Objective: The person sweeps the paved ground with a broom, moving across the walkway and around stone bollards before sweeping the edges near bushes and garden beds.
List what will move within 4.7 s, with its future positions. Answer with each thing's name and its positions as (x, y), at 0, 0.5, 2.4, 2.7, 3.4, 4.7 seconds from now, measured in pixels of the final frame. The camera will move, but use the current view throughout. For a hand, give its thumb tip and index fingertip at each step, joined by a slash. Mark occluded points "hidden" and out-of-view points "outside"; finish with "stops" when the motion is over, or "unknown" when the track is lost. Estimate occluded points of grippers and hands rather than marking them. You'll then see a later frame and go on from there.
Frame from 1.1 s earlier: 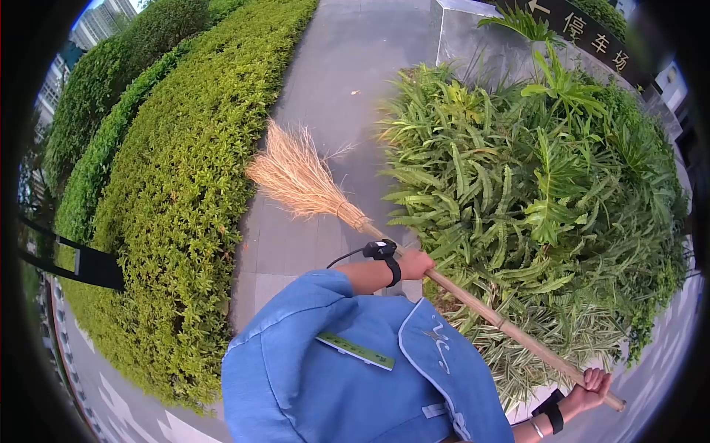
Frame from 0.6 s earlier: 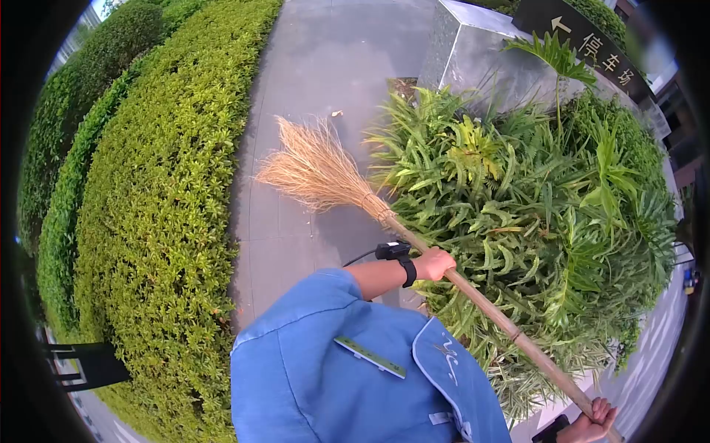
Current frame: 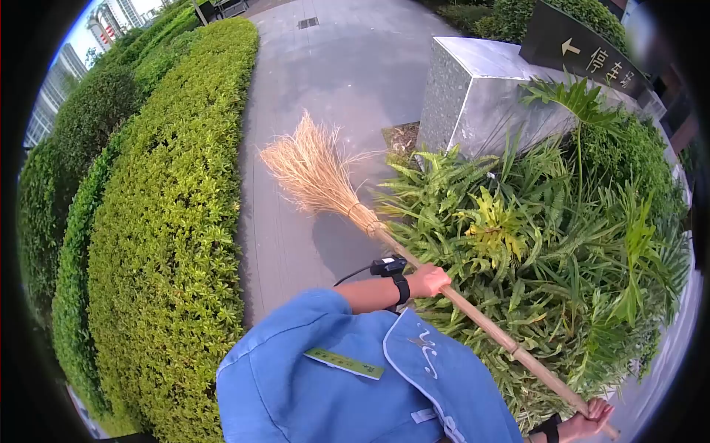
straw broom with bamboo handle: (453, 296) (377, 143) hidden hidden outside (392, 0)
left hand: (436, 289)/(442, 286) (373, 167)/(380, 164) unknown
right hand: (612, 406)/(600, 416) (589, 147)/(584, 155) unknown

